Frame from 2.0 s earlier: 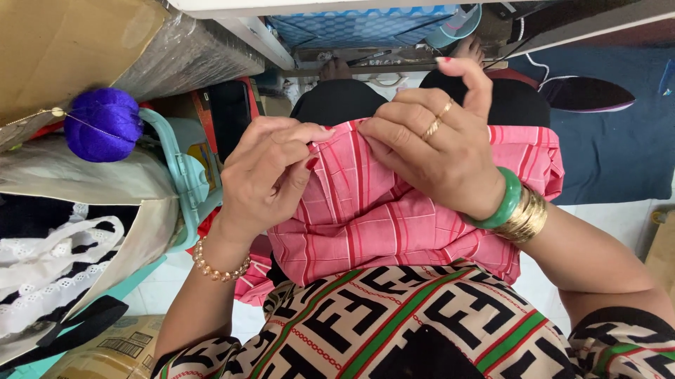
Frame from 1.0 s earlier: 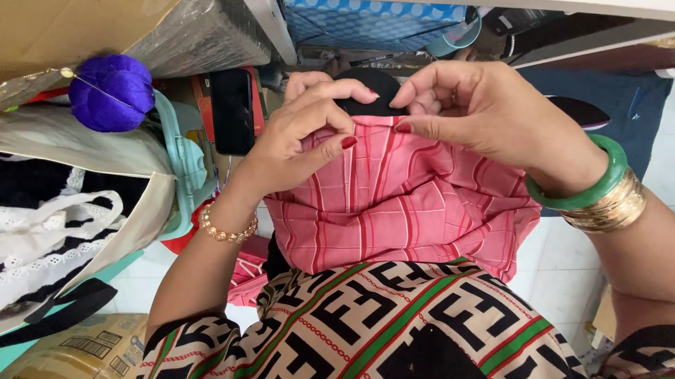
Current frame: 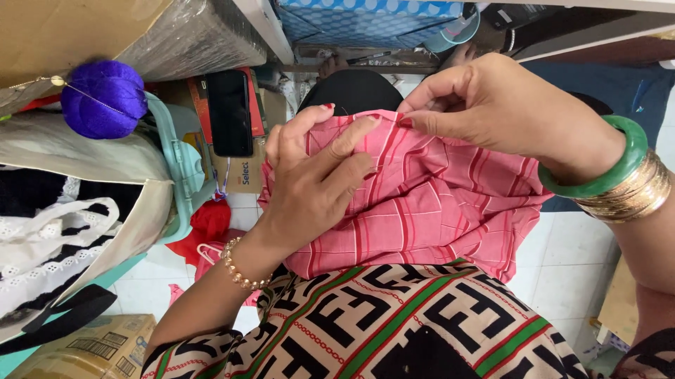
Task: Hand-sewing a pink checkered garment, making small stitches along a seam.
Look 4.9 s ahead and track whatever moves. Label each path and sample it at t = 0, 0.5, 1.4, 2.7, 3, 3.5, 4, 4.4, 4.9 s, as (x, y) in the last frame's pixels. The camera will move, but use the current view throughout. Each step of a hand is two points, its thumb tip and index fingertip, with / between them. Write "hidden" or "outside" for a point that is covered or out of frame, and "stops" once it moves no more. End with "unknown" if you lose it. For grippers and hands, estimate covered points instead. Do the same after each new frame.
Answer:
pink checkered garment: (401, 196) (403, 195) (409, 193) (413, 196) (415, 194) (410, 195) (407, 196) (413, 193) (416, 191)
threaded sewing needle: hidden hidden hidden hidden hidden (348, 174) (344, 175) (363, 174) (384, 169)
left hand: (368, 159)/(366, 168) (341, 151)/(352, 154) (361, 146)/(352, 154) (360, 115)/(363, 109) (362, 116)/(365, 119) (310, 126)/(351, 98) (327, 165)/(320, 170) (356, 160)/(348, 164) (363, 152)/(367, 165)

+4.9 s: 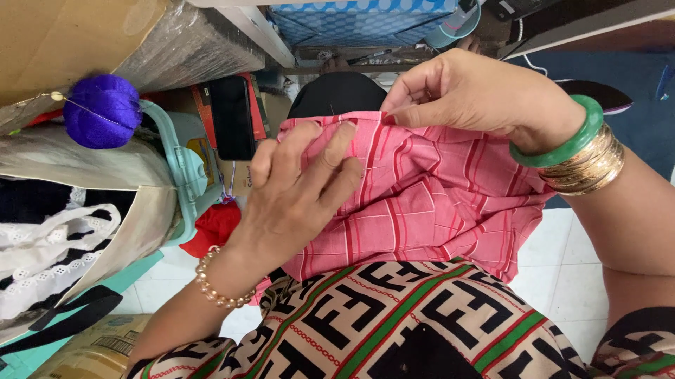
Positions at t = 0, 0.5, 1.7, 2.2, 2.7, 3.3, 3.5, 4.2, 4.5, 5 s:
pink checkered garment: (401, 192) (402, 194) (389, 197) (389, 196) (391, 196) (388, 195) (386, 195) (380, 214) (394, 244) (397, 235)
threaded sewing needle: (365, 169) (348, 172) (333, 136) (328, 125) (335, 127) (329, 124) (331, 124) hidden hidden hidden
left hand: (343, 154)/(348, 166) (337, 158)/(340, 165) (311, 148)/(297, 157) (312, 145)/(301, 149) (310, 141)/(298, 148) (304, 144)/(292, 144) (304, 146)/(293, 145) (316, 164)/(311, 173) (295, 225)/(290, 238) (284, 179)/(286, 191)
right hand: (387, 119)/(379, 126) (387, 122)/(384, 129) (389, 126)/(385, 131) (389, 128)/(385, 132) (387, 129)/(385, 133) (381, 121)/(376, 123) (383, 122)/(379, 127) (376, 149)/(371, 152) (400, 200)/(393, 200) (395, 157)/(389, 154)

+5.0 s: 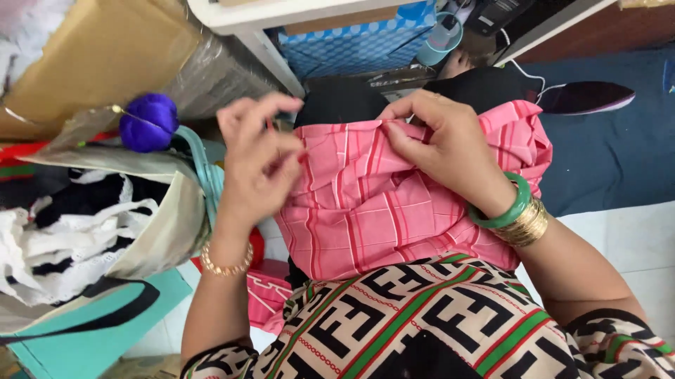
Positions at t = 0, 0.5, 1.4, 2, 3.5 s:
pink checkered garment: (399, 195) (414, 196) (400, 196) (387, 195) (387, 194)
left hand: (295, 147)/(297, 157) (339, 174)/(336, 173) (314, 153)/(311, 166) (334, 181)/(332, 192) (321, 149)/(310, 159)
right hand: (388, 124)/(383, 123) (387, 127)/(381, 124) (363, 138)/(361, 127) (361, 133)/(361, 125) (350, 145)/(345, 134)

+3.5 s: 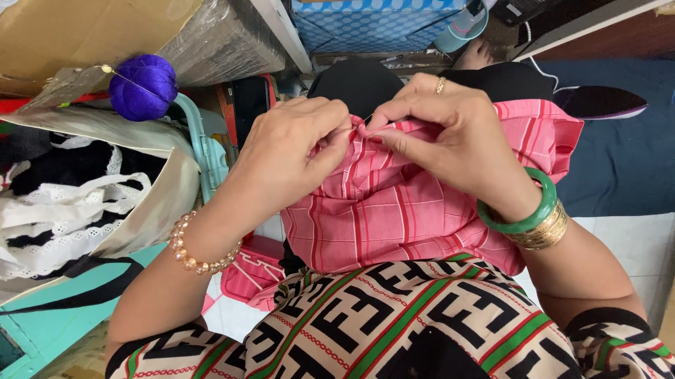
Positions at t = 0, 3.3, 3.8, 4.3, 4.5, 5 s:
pink checkered garment: (406, 193) (424, 196) (432, 184) (414, 169) stops
threaded sewing needle: (355, 128) hidden (342, 128) hidden hidden hidden
left hand: (338, 137)/(326, 147) (200, 242)/(223, 231) (329, 127)/(330, 133) (362, 181)/(357, 179) (368, 180)/(361, 169) (324, 109)/(333, 107)
right hand: (371, 136)/(367, 123) (388, 127)/(380, 128) (380, 96)/(371, 73) (435, 106)/(428, 86) (435, 108)/(428, 90) (442, 87)/(432, 78)

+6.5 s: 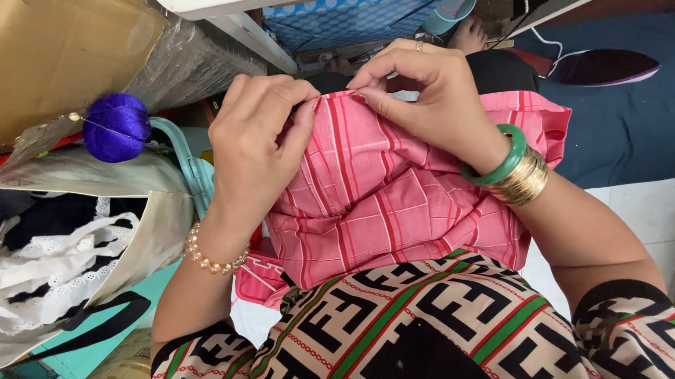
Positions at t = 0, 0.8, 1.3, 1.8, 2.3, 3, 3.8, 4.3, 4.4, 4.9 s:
pink checkered garment: (399, 186) (397, 189) (394, 190) (385, 196) (388, 192) (388, 193) (376, 189) stops
threaded sewing needle: hidden hidden hidden hidden hidden hidden (330, 205) (311, 208) (310, 197) (302, 119)
left hand: (306, 93)/(314, 95) (304, 106)/(310, 102) (297, 119)/(312, 107) (289, 145)/(283, 146) (297, 133)/(315, 128) (297, 132)/(313, 133) (321, 207)/(319, 198) (301, 208)/(304, 202) (282, 201)/(286, 198) (289, 128)/(289, 134)
right hand: (355, 87)/(355, 89) (357, 94)/(350, 99) (344, 102)/(347, 93) (368, 124)/(372, 112) (361, 104)/(359, 98) (362, 111)/(318, 108) (370, 95)/(320, 98) (370, 98)/(321, 97) (370, 100)/(324, 99) (368, 106)/(321, 104)

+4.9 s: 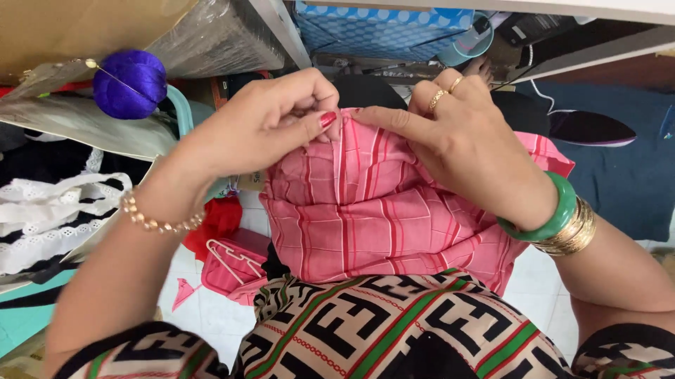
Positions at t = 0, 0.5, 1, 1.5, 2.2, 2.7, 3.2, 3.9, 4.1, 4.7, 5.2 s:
pink checkered garment: (399, 200) (406, 194) (403, 194) (404, 194) (402, 192) (402, 192) (404, 192) (410, 191) (412, 190) (409, 187) (404, 189)
threaded sewing needle: (340, 117) (348, 120) (349, 123) (353, 123) (345, 120) (353, 122) (349, 129) (364, 120) (366, 120) (365, 110) (355, 116)
left hand: (324, 123)/(324, 128) (328, 122)/(328, 128) (329, 126)/(324, 131) (333, 123)/(332, 131) (324, 125)/(321, 129) (329, 126)/(327, 129) (331, 128)/(336, 136) (352, 117)/(335, 120) (349, 121)/(332, 121) (352, 117)/(332, 121) (337, 113)/(315, 113)
right hand: (400, 117)/(358, 106) (420, 122)/(399, 114) (419, 120)/(387, 122) (417, 119)/(387, 124) (417, 117)/(385, 120) (412, 120)/(374, 122) (397, 114)/(367, 122) (424, 116)/(406, 118) (429, 115)/(410, 116) (422, 120)/(407, 119) (400, 121)/(394, 122)

